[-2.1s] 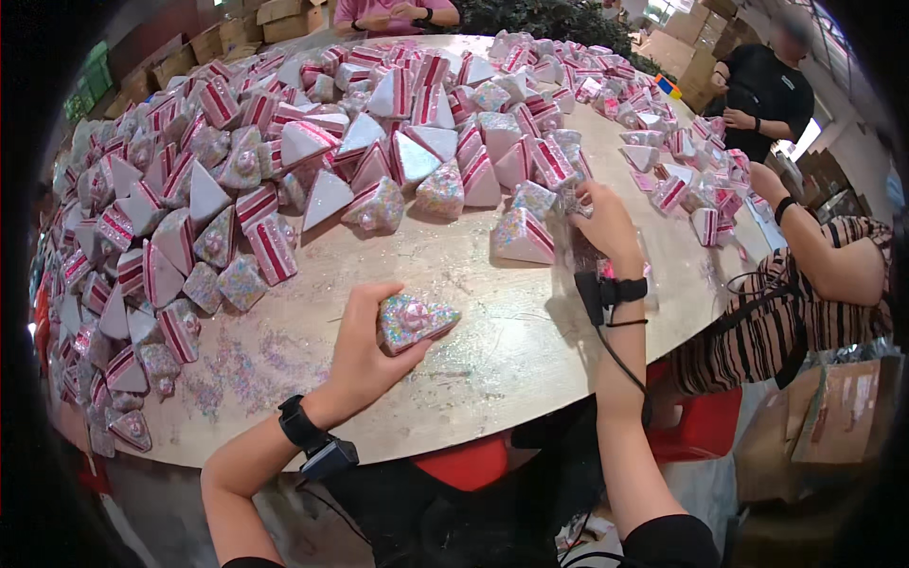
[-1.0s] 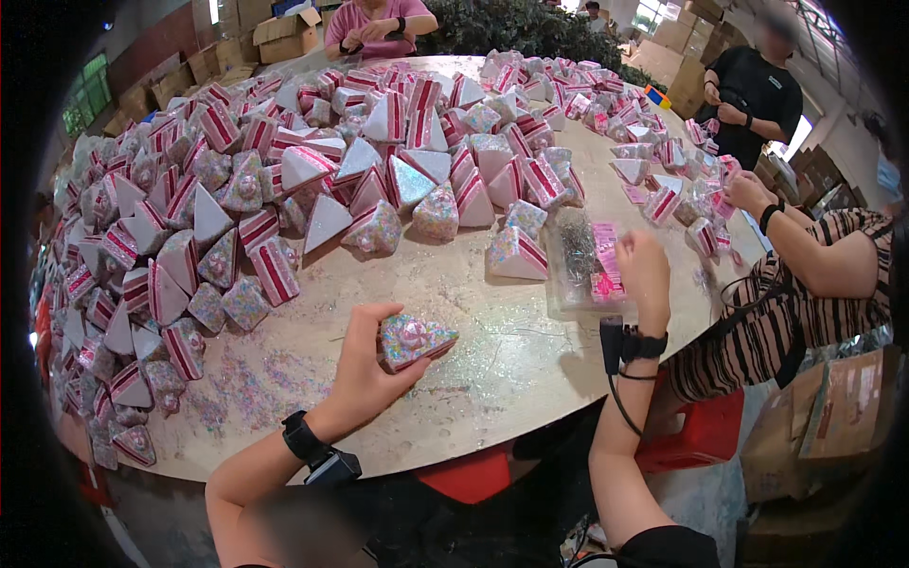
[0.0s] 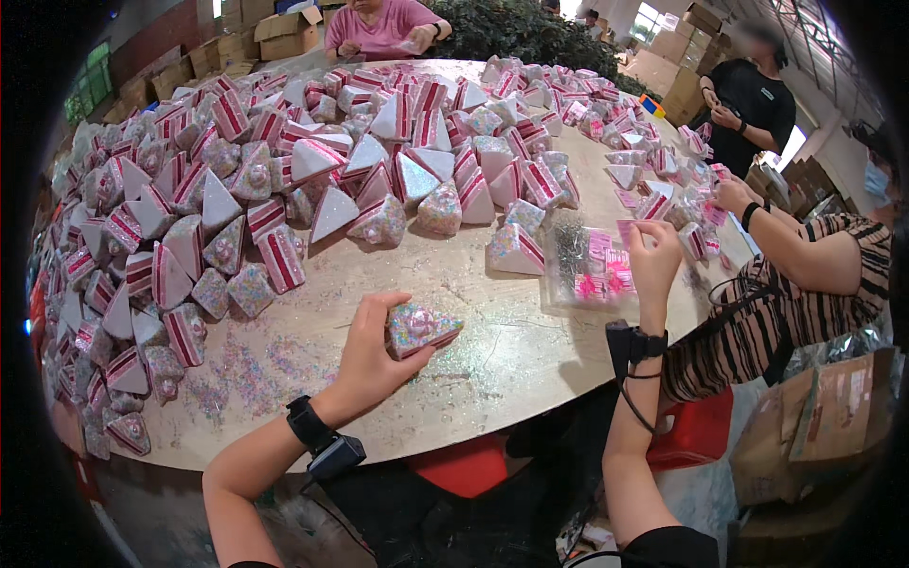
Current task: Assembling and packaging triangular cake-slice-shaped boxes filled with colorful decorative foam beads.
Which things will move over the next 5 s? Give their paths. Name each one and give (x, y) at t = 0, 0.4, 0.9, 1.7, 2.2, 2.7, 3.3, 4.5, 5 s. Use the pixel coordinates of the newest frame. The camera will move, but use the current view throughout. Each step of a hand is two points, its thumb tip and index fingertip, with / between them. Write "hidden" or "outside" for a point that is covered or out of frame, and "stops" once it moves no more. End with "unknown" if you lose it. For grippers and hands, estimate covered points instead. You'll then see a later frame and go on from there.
pink paper tag: (626, 233) (535, 237) (392, 289) (382, 289) (390, 308) (398, 306) (429, 320) hidden hidden
left hand: (426, 350)/(406, 299) (423, 334)/(384, 267) (389, 299)/(381, 282) (383, 312)/(401, 282) (384, 333)/(365, 291) (389, 319)/(385, 312) (396, 333)/(397, 326) (392, 314)/(395, 303) (397, 313)/(388, 297)
right hand: (637, 225)/(641, 221) (563, 216)/(553, 212) (430, 278)/(424, 270) (425, 302)/(424, 299) (412, 317)/(410, 309) (417, 319)/(421, 310) (402, 330)/(398, 311) (425, 316)/(423, 307) (429, 289)/(415, 284)

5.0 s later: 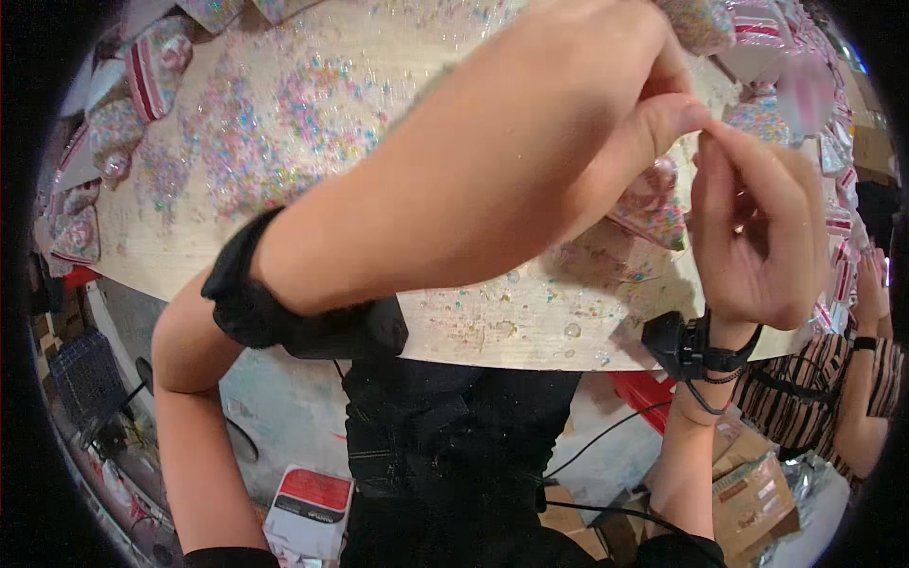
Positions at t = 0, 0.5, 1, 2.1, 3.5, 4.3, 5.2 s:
glittery cake-slice ornament: (652, 203) (622, 184) (621, 193) (605, 117) (731, 105) hidden hidden
glittery cake-slice ornament: outside outside outside outside outside outside (661, 184)
left hand: (668, 142)/(664, 95) (603, 236)/(626, 109) (611, 238)/(617, 119) (561, 131)/(671, 71) (575, 143)/outside outside (595, 222)/(636, 210)
right hand: (710, 133)/(725, 118) (727, 185)/(713, 168) (711, 190)/(699, 174) (666, 172)/(660, 131) (729, 181)/(775, 100) (802, 230)/(804, 221) (816, 248)/(815, 246)

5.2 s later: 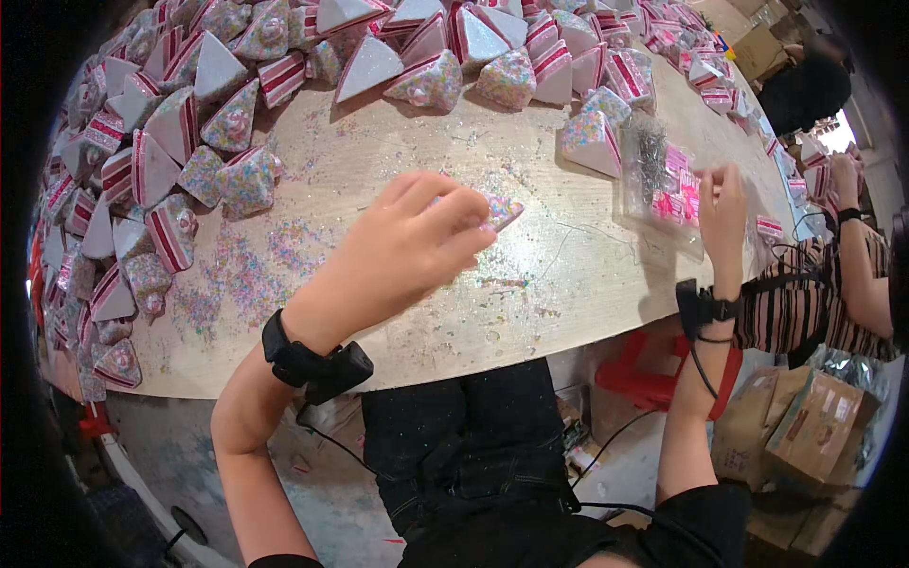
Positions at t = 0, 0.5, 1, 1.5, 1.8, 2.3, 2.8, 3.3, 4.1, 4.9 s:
glittery cake-slice ornament: (491, 213) (473, 194) (454, 199) stops
pink paper tag: hidden (679, 200) (478, 179) (476, 161) (448, 180) (455, 206) (456, 194) (463, 212) hidden hidden
left hand: (467, 259)/(482, 238) (451, 235)/(466, 212) (464, 181)/(461, 170) (413, 142)/(435, 153) (416, 143)/(434, 150) (449, 172)/(460, 165) (436, 166)/(447, 161) (453, 189)/(447, 171) (464, 233)/(453, 208) (455, 170)/(458, 211)
right hand: (706, 173)/(706, 172) (698, 180)/(698, 174) (501, 129)/(505, 125) (514, 137)/(516, 124) (502, 156)/(506, 147) (482, 164)/(486, 163) (518, 146)/(527, 150) (470, 186)/(479, 183) (479, 229)/(476, 240) (475, 187)/(471, 172)

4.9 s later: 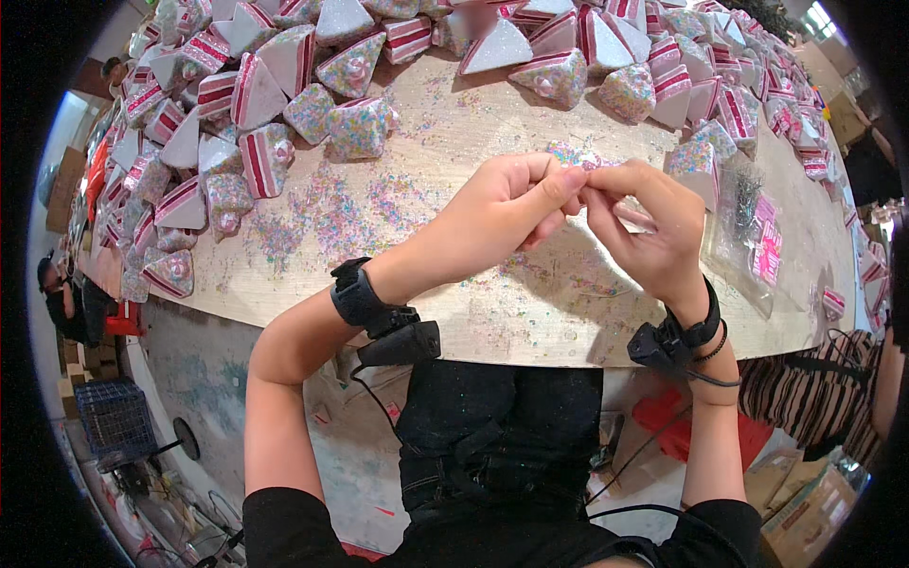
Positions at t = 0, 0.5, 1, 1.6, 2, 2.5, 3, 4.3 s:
glittery cake-slice ornament: (572, 160) (576, 182) (575, 190) (573, 189) (548, 184) (567, 204) hidden hidden
glittery cake-slice ornament: (359, 128) (359, 128) (359, 128) (359, 128) (359, 128) (359, 128) hidden (550, 223)
left hand: (581, 169)/(573, 209) (564, 213)/(587, 146) (569, 220)/(579, 156) (557, 229)/(573, 166) (542, 229)/(552, 157) (558, 255)/(583, 140) (449, 136)/(417, 61) (561, 229)/(530, 203)
right hand: (593, 190)/(594, 174) (615, 169)/(617, 161) (617, 183)/(621, 173) (609, 177)/(608, 170) (599, 199)/(589, 171) (563, 265)/(568, 148) (833, 157)/(799, 101) (776, 174)/(772, 179)

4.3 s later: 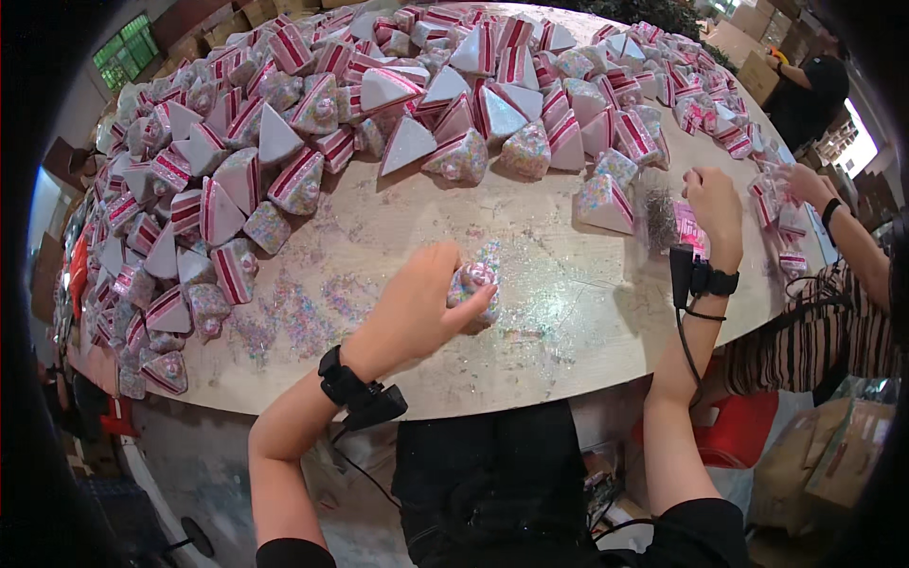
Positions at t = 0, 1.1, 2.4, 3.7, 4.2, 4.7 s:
pink paper tag: hidden (708, 229) (465, 229) (481, 240) (469, 254) (482, 279)
pink paper tag: hidden (694, 241) (581, 171) stops
left hand: (486, 290)/(457, 274) (485, 286)/(452, 272) (451, 221)/(454, 226) (461, 257)/(461, 235) (463, 271)/(466, 273) (468, 277)/(466, 271)
right hand: (693, 172)/(692, 178) (719, 225)/(718, 219) (498, 247)/(485, 233) (492, 244)/(479, 235) (477, 271)/(479, 215) (491, 263)/(478, 259)

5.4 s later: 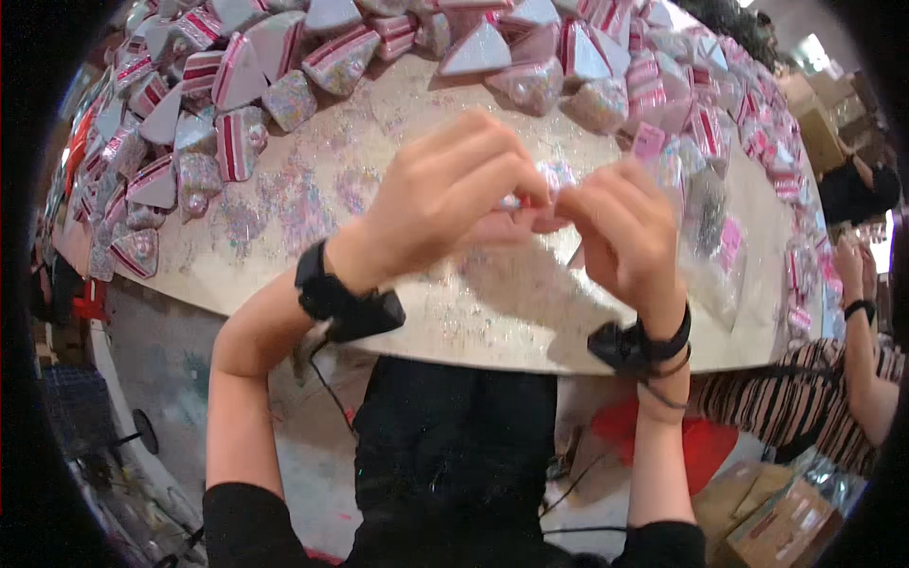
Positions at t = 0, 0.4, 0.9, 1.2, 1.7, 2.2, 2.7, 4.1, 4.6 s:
glittery cake-slice ornament: (525, 234) (525, 234) (556, 198) (553, 183) (545, 175) (535, 164) (530, 168) (521, 176) (529, 191)
pink paper tag: (533, 216) (556, 221) (579, 225) (583, 225) (577, 226) (569, 229) (567, 229) (567, 224) (592, 257)
left hand: (522, 205)/(534, 192) (543, 223)/(538, 222) (519, 229)/(541, 173) (522, 228)/(536, 173) (517, 226)/(519, 173) (501, 211)/(512, 177) (512, 223)/(505, 174) (495, 227)/(503, 180) (497, 238)/(518, 193)
right hand: (572, 216)/(566, 199) (556, 231)/(557, 202) (601, 198)/(604, 183) (600, 197)/(607, 183) (600, 204)/(602, 191) (582, 202)/(588, 186) (580, 191)/(580, 177) (579, 206)/(570, 188) (560, 214)/(566, 243)

